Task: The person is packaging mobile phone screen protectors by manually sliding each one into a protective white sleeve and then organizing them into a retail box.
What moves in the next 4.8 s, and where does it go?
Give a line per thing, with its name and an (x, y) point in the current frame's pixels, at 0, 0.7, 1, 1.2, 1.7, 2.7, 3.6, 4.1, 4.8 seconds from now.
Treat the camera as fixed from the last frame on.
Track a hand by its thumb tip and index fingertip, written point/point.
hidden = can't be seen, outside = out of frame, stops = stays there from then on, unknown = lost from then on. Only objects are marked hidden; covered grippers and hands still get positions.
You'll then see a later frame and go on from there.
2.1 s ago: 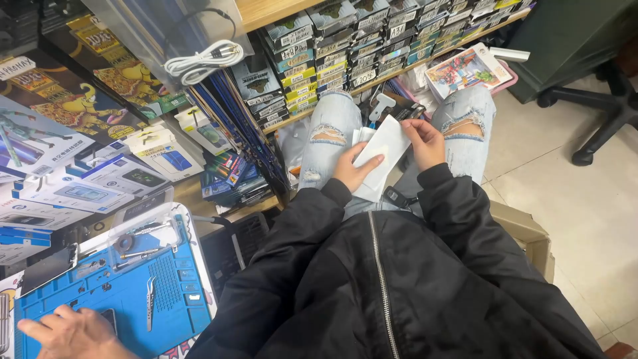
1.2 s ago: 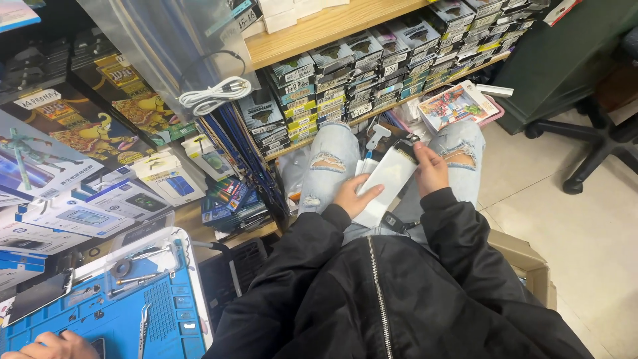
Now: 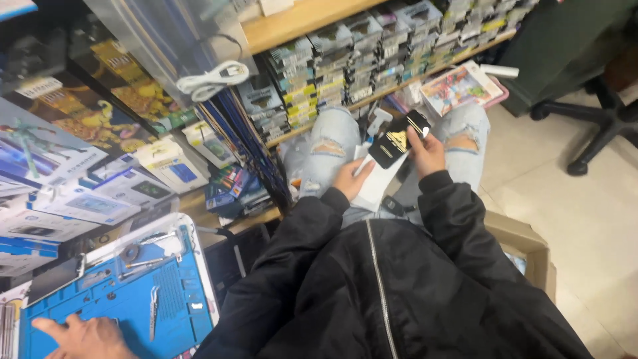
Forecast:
black screen protector with gold logo: (398, 139) (379, 128) (376, 126) (382, 130) (387, 137) (390, 145) (385, 136) stops
white protective sleeve: (379, 177) (368, 168) (366, 168) (369, 171) (373, 174) (375, 178) (372, 174) stops
left hand: (375, 161)/(373, 161) (364, 153)/(369, 155) (363, 153)/(367, 158) (366, 155)/(371, 155) (377, 158)/(378, 160) (374, 163)/(379, 165) (368, 158)/(375, 161) (366, 155)/(371, 161) (374, 155)/(374, 161)
right hand: (408, 127)/(409, 136) (382, 144)/(379, 123) (374, 158)/(359, 150) (386, 142)/(371, 143) (392, 131)/(399, 107) (412, 125)/(405, 112) (411, 126)/(402, 116) (396, 135)/(391, 119) (399, 133)/(393, 125)

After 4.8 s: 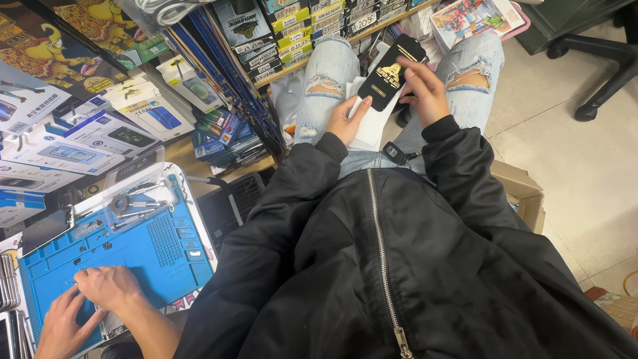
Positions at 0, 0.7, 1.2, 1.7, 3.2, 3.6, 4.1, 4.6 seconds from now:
left hand: (378, 97)/(378, 105) (365, 96)/(371, 102) (372, 103)/(379, 104) (371, 102)/(378, 106) (371, 102)/(378, 105) (370, 100)/(376, 103) (368, 99)/(375, 99) (373, 96)/(376, 104)
right hand: (407, 71)/(401, 61) (384, 98)/(369, 92) (416, 66)/(415, 45) (387, 90)/(384, 62) (402, 75)/(410, 44) (394, 82)/(383, 64) (401, 75)/(398, 49) (381, 95)/(364, 90)

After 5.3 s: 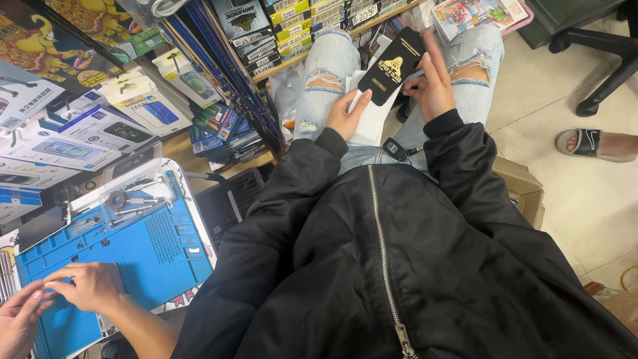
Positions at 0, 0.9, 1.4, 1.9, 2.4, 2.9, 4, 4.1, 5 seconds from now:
black screen protector with gold logo: (392, 67) (387, 87) (428, 58) (422, 61) (415, 64) (398, 79) hidden hidden hidden
white protective sleeve: (372, 115) (374, 132) (377, 122) (379, 124) (376, 124) (376, 125) (379, 105) (383, 99) (522, 140)
stack of white sleeved screen protectors: (362, 138) (360, 91) (367, 87) (366, 88) (363, 88) (364, 88) (358, 99) (359, 106) (362, 114)
left hand: (369, 93)/(375, 93) (370, 91)/(383, 94) (377, 99)/(384, 97) (380, 103)/(385, 100) (378, 101)/(384, 97) (379, 102)/(385, 99) (374, 96)/(379, 97) stops
right hand: (425, 53)/(425, 32) (390, 84)/(388, 78) (440, 52)/(437, 46) (432, 55)/(430, 55) (423, 59)/(419, 53) (406, 69)/(430, 39) (390, 85)/(390, 73) (394, 78)/(397, 67) (527, 141)/(529, 149)

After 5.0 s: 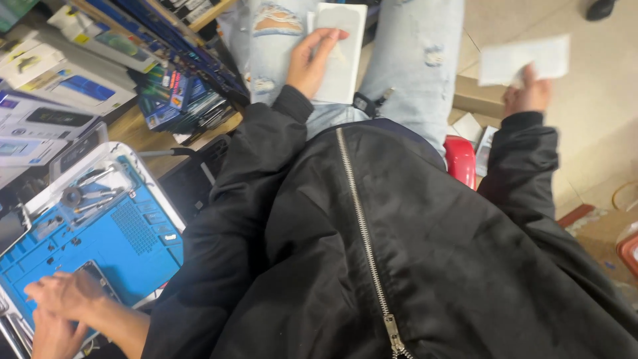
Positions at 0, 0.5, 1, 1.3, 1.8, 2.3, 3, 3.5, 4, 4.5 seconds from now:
white protective sleeve: (524, 61) (493, 119) (473, 158) hidden hidden hidden hidden hidden hidden hidden
stack of white sleeved screen protectors: (329, 57) (335, 54) (335, 56) (336, 58) (326, 50) (325, 49) (335, 80) stops
white protective sleeve: (337, 53) (340, 50) (341, 51) (341, 54) (343, 46) (344, 47) (349, 21) stops
left hand: (335, 33)/(346, 37) (338, 32)/(349, 40) (338, 32)/(350, 40) (333, 49)/(339, 18) (337, 37)/(324, 11) (321, 29)/(323, 9) (340, 37)/(333, 25) (343, 42)/(347, 38) (345, 43)/(350, 38) (343, 41)/(349, 43)
right hand: (530, 63)/(532, 72) (474, 159)/(473, 160) (471, 169)/(479, 164) (481, 125)/(491, 130) outside (363, 0)/(361, 1) outside outside outside outside

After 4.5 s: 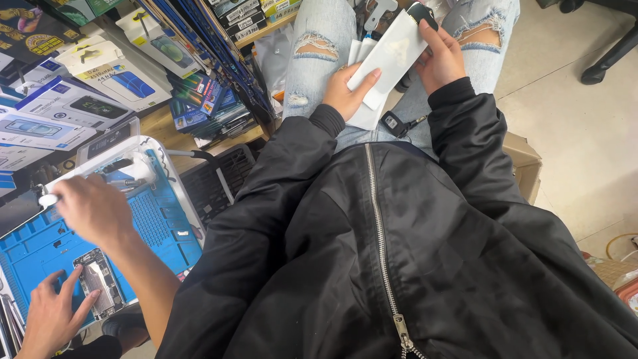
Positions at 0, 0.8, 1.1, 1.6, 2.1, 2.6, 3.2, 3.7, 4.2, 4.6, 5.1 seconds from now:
white protective sleeve: (388, 58) (377, 47) (372, 48) (367, 50) (363, 50) (352, 53) (356, 57) (363, 56) stops
black screen protector with gold logo: (422, 17) (459, 15) (421, 30) (396, 37) (392, 38) (380, 31) (386, 36) (393, 43) stops
left hand: (377, 72)/(381, 75) (361, 59)/(366, 61) (363, 58)/(369, 59) (364, 60)/(372, 61) (366, 62)/(373, 61) (354, 54)/(363, 57) (358, 56)/(366, 56) stops
right hand: (421, 24)/(417, 26) (501, 5)/outside (456, 8)/(453, 3) (417, 24)/outside (419, 24)/outside (383, 57)/(366, 36) (407, 33)/(391, 14) (406, 33)/(406, 5) (377, 70)/(360, 49) (398, 40)/(375, 33) (406, 32)/(402, 9)

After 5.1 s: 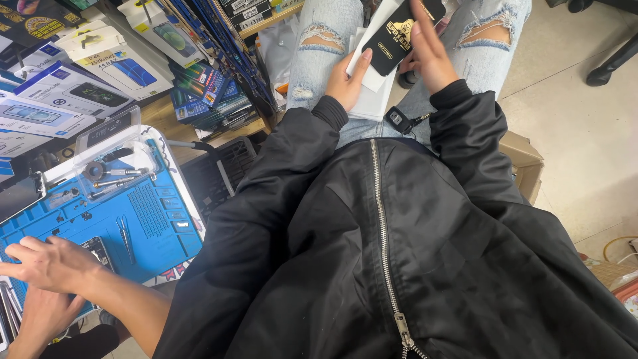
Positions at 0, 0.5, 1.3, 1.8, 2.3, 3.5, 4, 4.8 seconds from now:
white protective sleeve: (368, 44) (367, 39) (363, 42) (350, 38) (358, 30) (365, 32) (371, 35) (373, 34)
black screen protector with gold logo: (402, 33) (400, 30) (395, 30) (382, 19) (389, 18) (396, 21) (402, 25) (402, 27)
left hand: (367, 53)/(376, 50) (366, 53)/(372, 48) (365, 51)/(372, 48) (356, 44)/(363, 42) (357, 46)/(362, 43) (362, 49)/(368, 46) (367, 50)/(373, 44) (369, 52)/(376, 48)
right hand: (416, 24)/outside (387, 57)/(369, 46) (410, 29)/(409, 2) (386, 54)/(363, 56) (392, 47)/(401, 82) (394, 45)/(377, 22) (418, 22)/(391, 18) (396, 40)/(394, 8)

